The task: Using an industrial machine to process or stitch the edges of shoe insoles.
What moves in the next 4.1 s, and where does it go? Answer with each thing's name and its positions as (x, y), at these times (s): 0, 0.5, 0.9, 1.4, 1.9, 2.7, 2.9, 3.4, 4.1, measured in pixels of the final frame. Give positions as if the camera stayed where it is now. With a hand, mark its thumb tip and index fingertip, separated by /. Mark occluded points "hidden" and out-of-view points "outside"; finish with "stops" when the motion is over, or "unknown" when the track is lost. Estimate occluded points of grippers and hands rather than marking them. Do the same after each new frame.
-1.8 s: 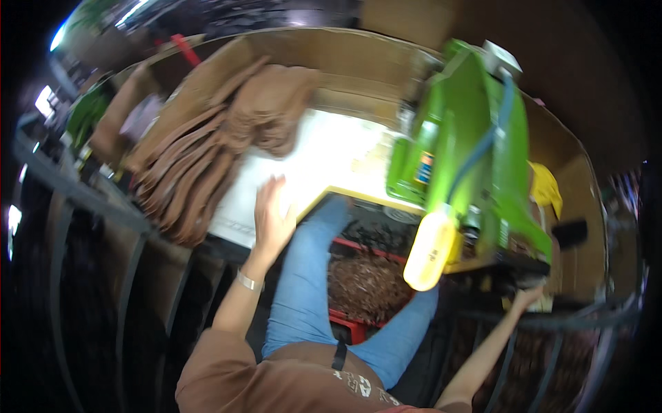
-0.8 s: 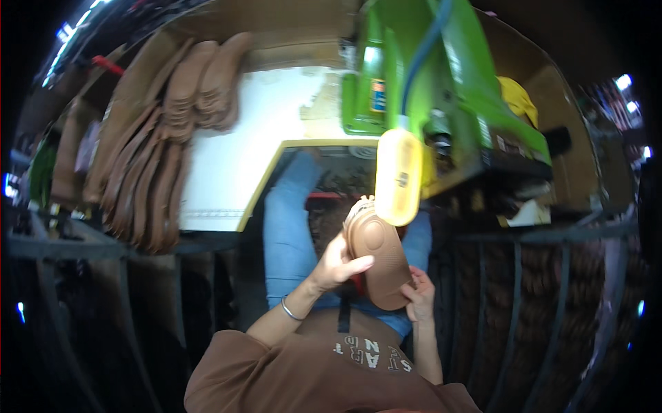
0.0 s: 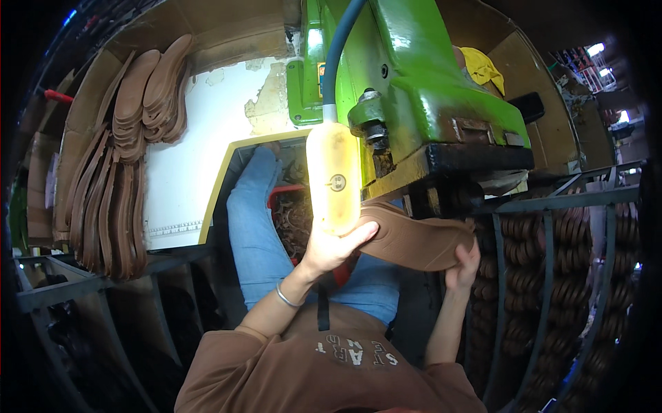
brown shoe insole: (414, 241) (345, 233) (306, 250) (372, 255) (403, 241) (377, 237) (359, 242) (329, 252) (521, 120)
left hand: (370, 226)/(369, 216) (295, 224)/(297, 209) (251, 264)/(253, 251) (373, 225)/(373, 213) (356, 231)/(353, 215) (335, 232)/(329, 216) (299, 234)/(296, 217) (294, 281)/(292, 270) (133, 88)/(114, 82)
right hand: (459, 247)/(464, 227) (432, 206)/(435, 186) (370, 220)/(376, 188) (359, 298)/(364, 273) (459, 247)/(457, 238) (454, 214)/(454, 198) (431, 212)/(436, 193) (352, 219)/(364, 195) (512, 158)/(526, 160)

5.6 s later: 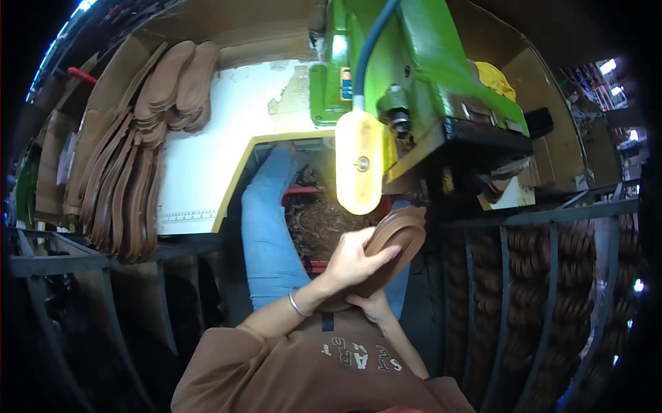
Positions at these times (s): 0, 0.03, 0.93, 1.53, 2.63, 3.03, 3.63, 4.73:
brown shoe insole: (378, 256) (385, 254) (425, 227) (373, 220) (397, 219) (343, 240) (376, 245) (342, 218)
left hand: (392, 247)/(384, 226) (401, 248)/(396, 232) (397, 221)/(395, 210) (331, 219)/(331, 201) (368, 214)/(360, 196) (299, 239)/(284, 231) (376, 217)/(369, 205) (284, 204)/(282, 187)
right hand: (350, 294)/(357, 271) (347, 293)/(355, 268) (460, 255)/(467, 245) (445, 217)/(453, 197) (462, 210)/(467, 209) (405, 211)/(417, 201) (355, 279)/(359, 260) (420, 205)/(416, 199)

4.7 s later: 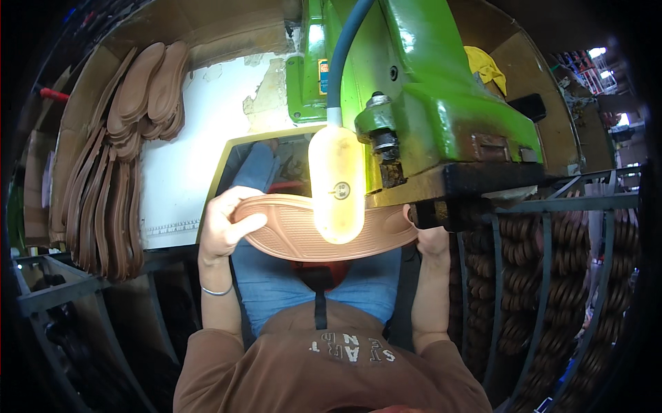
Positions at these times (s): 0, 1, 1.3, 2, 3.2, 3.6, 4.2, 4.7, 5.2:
brown shoe insole: (325, 230) (308, 239) (325, 247) (513, 157) hidden hidden hidden hidden hidden
brown shoe insole: (167, 81) (167, 81) (167, 81) (167, 81) (367, 241) (377, 252) (367, 230) (405, 222) (361, 227)
left hand: (264, 218)/(261, 199) (238, 218)/(236, 212) (274, 279)/(264, 273) (183, 90)/(157, 92) (388, 229)/(384, 223) (357, 225)/(356, 220) (315, 225)/(313, 205) (355, 234)/(353, 213) (304, 224)/(301, 206)
right hand: (408, 209)/(403, 202) (393, 207)/(395, 199) (355, 215)/(365, 202) (510, 171)/(523, 175) (344, 293)/(346, 273) (408, 290)/(410, 271) (442, 211)/(450, 185) (476, 196)/(481, 185) (438, 195)/(443, 180)

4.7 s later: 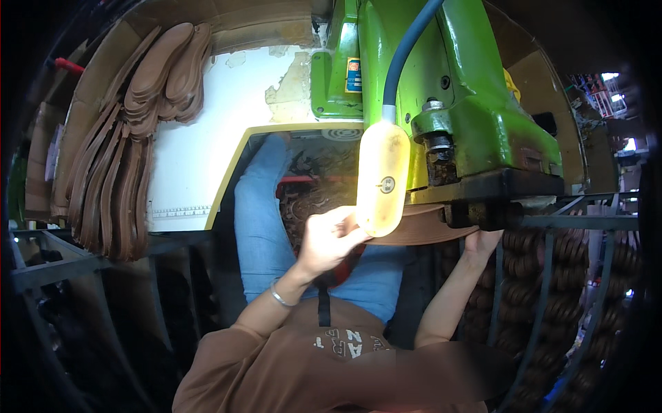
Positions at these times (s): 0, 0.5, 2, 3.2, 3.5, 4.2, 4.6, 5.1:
brown shoe insole: (414, 225) (372, 228) (416, 256) (423, 247) (403, 237) (400, 227) (389, 230) (330, 241)
left hand: (370, 232)/(369, 212) (321, 218)/(318, 200) (378, 233)/(379, 213) (368, 234)/(366, 213) (355, 234)/(354, 210) (367, 215)/(353, 209) (347, 217)/(338, 211) (264, 236)/(255, 231)
right hand: (486, 205)/(490, 194) (450, 201)/(456, 186) (444, 286)/(443, 276) (468, 266)/(467, 254) (473, 221)/(472, 206) (456, 227)/(464, 209) (461, 210)/(464, 202) (380, 221)/(395, 189)

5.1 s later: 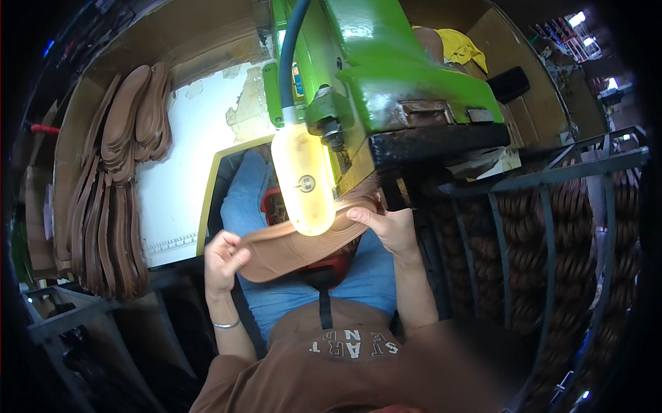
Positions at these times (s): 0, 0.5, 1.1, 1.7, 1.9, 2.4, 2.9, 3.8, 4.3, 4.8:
brown shoe insole: (305, 244) (351, 239) (394, 225) (495, 118) (495, 118) hidden hidden hidden hidden hidden
brown shoe insole: (125, 105) (125, 105) (125, 105) (125, 105) (125, 105) (173, 141) (335, 239) (399, 229) (332, 232) (322, 254)
left hand: (249, 251)/(240, 248) (355, 224)/(350, 205) (348, 228)/(338, 206) (181, 148)/(168, 139) (122, 109)/(102, 112) (181, 171)/(161, 165) (327, 246)/(308, 204) (363, 226)/(355, 204) (279, 239)/(277, 220) (321, 250)/(321, 224)
right hand: (350, 215)/(359, 179) (362, 228)/(388, 196) (456, 217)/(455, 207) (462, 97)/(472, 99) (449, 115)/(462, 107) (423, 155)/(442, 137) (361, 273)/(358, 253) (448, 243)/(454, 229) (406, 208)/(413, 186) (345, 207)/(352, 182)

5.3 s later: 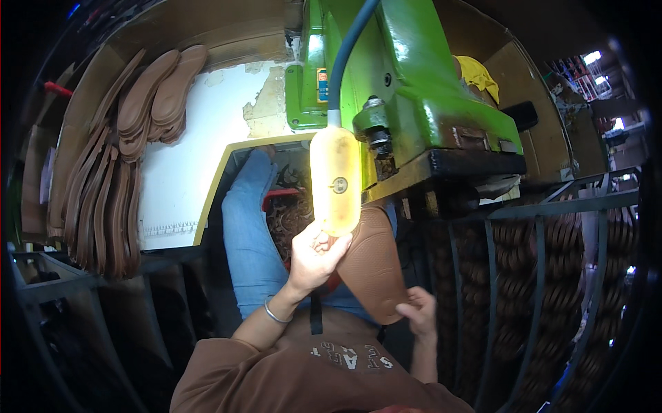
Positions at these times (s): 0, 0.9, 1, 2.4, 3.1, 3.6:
brown shoe insole: (370, 263) (300, 247) (302, 247) hidden hidden hidden
brown shoe insole: hidden hidden hidden (85, 164) (323, 246) (362, 261)
left hand: (349, 237)/(346, 219) (241, 241)/(232, 234) (241, 250)/(229, 246) (96, 168)/(82, 183) (298, 226)/(276, 195) (377, 225)/(373, 216)
right hand: (398, 307)/(401, 294) (358, 223)/(372, 195) (349, 227)/(364, 197) (426, 212)/(434, 203) (364, 271)/(366, 258) (345, 307)/(347, 285)

